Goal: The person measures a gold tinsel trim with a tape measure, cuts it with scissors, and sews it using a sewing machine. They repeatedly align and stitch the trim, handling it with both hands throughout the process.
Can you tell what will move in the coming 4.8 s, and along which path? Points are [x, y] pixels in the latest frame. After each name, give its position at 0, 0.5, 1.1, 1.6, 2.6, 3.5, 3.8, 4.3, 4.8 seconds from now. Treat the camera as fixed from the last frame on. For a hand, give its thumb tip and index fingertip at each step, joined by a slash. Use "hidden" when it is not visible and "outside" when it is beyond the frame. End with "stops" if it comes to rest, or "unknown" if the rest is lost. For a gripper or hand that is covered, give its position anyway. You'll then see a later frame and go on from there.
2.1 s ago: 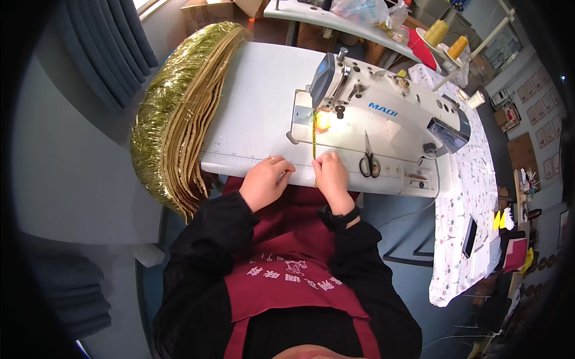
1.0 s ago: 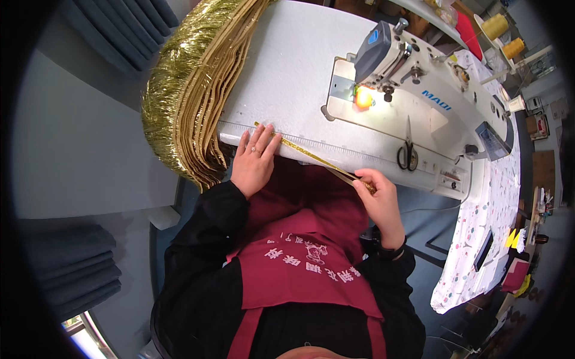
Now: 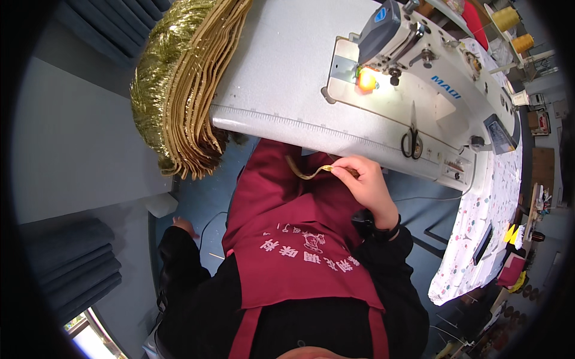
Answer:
narrow gold glitter ribbon: [319, 171] [294, 210] [334, 172] [343, 160] [281, 165] [288, 133] [287, 137] [292, 134] [312, 142]
left hand: [194, 227]/[190, 217] [282, 217]/[286, 217] [204, 181]/[211, 189] [219, 151]/[221, 150] [288, 208]/[307, 200] [229, 121]/[236, 109] [228, 126]/[237, 113] [233, 135]/[242, 115] [228, 134]/[238, 114]
right hand: [334, 171]/[334, 168] [306, 217]/[310, 214] [471, 169]/[457, 180] [424, 156]/[420, 160] [296, 180]/[287, 213] [332, 147]/[334, 151] [333, 152]/[334, 154] [343, 155]/[344, 153] [372, 168]/[374, 165]

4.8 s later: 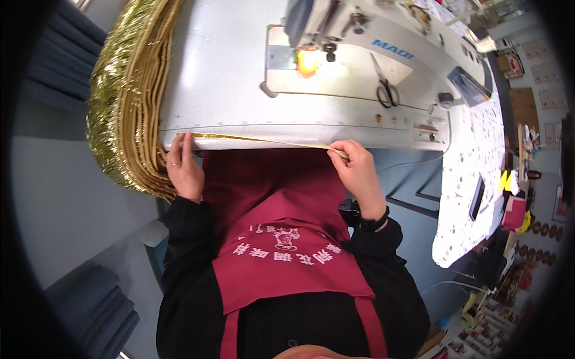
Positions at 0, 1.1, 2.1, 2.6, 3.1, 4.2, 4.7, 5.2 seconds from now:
narrow gold glitter ribbon: [265, 141] [292, 140] [228, 150] [270, 143] [301, 134] [304, 133] [299, 133] [293, 133]
right hand: [333, 152]/[335, 148] [374, 152]/[373, 153] [242, 161]/[239, 150] [321, 153]/[318, 155] [383, 139]/[383, 139] [396, 137]/[398, 134] stops

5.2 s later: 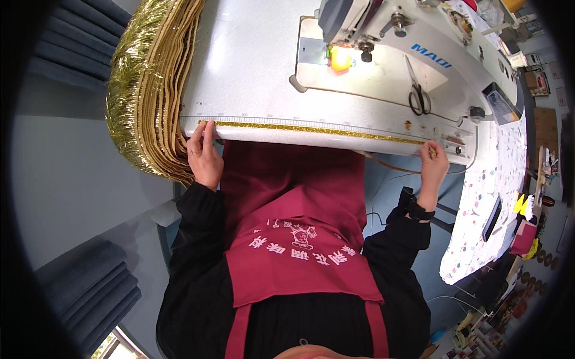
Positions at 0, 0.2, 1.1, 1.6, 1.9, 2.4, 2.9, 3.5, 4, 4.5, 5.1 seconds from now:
narrow gold glitter ribbon: [319, 130] [319, 130] [321, 131] [321, 130] [321, 130] [319, 131] [302, 131] [289, 146] [284, 148] [275, 147] [273, 147]
left hand: [206, 143]/[211, 121] [206, 143]/[211, 121] [205, 146]/[211, 120] [206, 146]/[211, 120] [208, 146]/[214, 120] [216, 147]/[234, 120] [217, 147]/[235, 120] [214, 147]/[232, 120] [213, 147]/[231, 120] [214, 150]/[212, 122] [214, 150]/[211, 119]
right hand: [425, 145]/[428, 143] [425, 145]/[428, 143] [424, 144]/[427, 143] [424, 143]/[427, 143] [424, 144]/[427, 143] [415, 154]/[417, 152] [266, 148]/[271, 144] [312, 157]/[321, 157] [312, 158]/[319, 157] [317, 156]/[323, 156] [319, 155]/[324, 156]

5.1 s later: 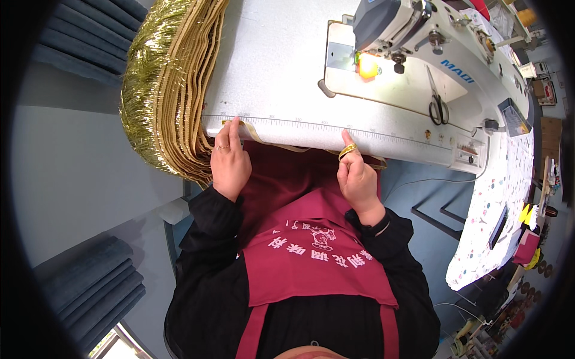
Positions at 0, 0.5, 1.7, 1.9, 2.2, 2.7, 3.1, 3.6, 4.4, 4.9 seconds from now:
narrow gold glitter ribbon: [296, 150] [297, 150] [285, 147] [291, 149] [289, 149] [289, 150] [289, 150] [290, 150] [306, 150] [313, 151]
left hand: [234, 150]/[234, 119] [236, 152]/[250, 121] [239, 149]/[258, 124] [238, 150]/[258, 124] [239, 150]/[259, 124] [240, 151]/[249, 123] [239, 151]/[255, 122] [236, 151]/[261, 124] [232, 151]/[255, 123] [229, 148]/[251, 120]
right hand: [341, 160]/[347, 161] [341, 160]/[347, 161] [301, 159]/[308, 158] [314, 159]/[321, 159] [319, 158]/[327, 159] [320, 159]/[326, 159] [319, 158]/[325, 158] [320, 161]/[328, 160] [347, 165]/[354, 165] [364, 164]/[373, 165]

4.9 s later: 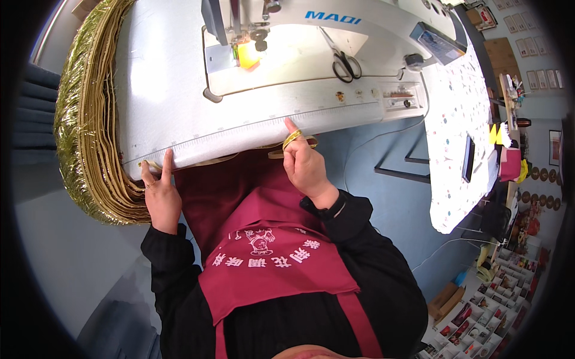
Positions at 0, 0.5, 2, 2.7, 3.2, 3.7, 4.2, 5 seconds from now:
narrow gold glitter ribbon: [229, 158] [252, 151] [275, 129] [278, 126] [278, 127] [267, 131] [269, 128] [279, 125]
left hand: [160, 183]/[167, 151] [160, 182]/[167, 151] [164, 185]/[157, 157] [168, 185]/[164, 154] [168, 185]/[164, 155] [176, 185]/[168, 155] [180, 183]/[170, 152] [171, 183]/[166, 152]
right hand: [284, 151]/[291, 150] [319, 140]/[324, 139] [379, 109]/[381, 109] [380, 107]/[382, 106] stops

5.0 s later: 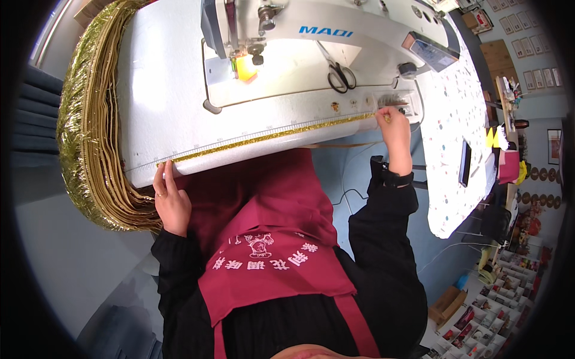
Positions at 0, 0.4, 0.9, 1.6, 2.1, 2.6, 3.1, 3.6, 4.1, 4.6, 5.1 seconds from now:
narrow gold glitter ribbon: [277, 135] [276, 134] [269, 136] [266, 137] [267, 136] [275, 134] [273, 134] [265, 137] [408, 193] [395, 188] [357, 195]
left hand: [172, 191]/[167, 160] [172, 192]/[168, 161] [176, 191]/[170, 161] [182, 190]/[176, 160] [180, 190]/[174, 160] [174, 192]/[170, 160] [173, 191]/[169, 160] [178, 189]/[172, 159] [95, 189]/[88, 184] [101, 176]/[94, 177] [100, 174]/[94, 177]
right hand: [377, 113]/[381, 113] [376, 114]/[380, 113] [378, 113]/[382, 112] [382, 112]/[385, 111] [382, 112]/[385, 110] [378, 113]/[380, 111] [377, 113]/[379, 111] [378, 116]/[380, 112] [484, 180]/[480, 180] [451, 180]/[447, 170] [398, 184]/[396, 175]

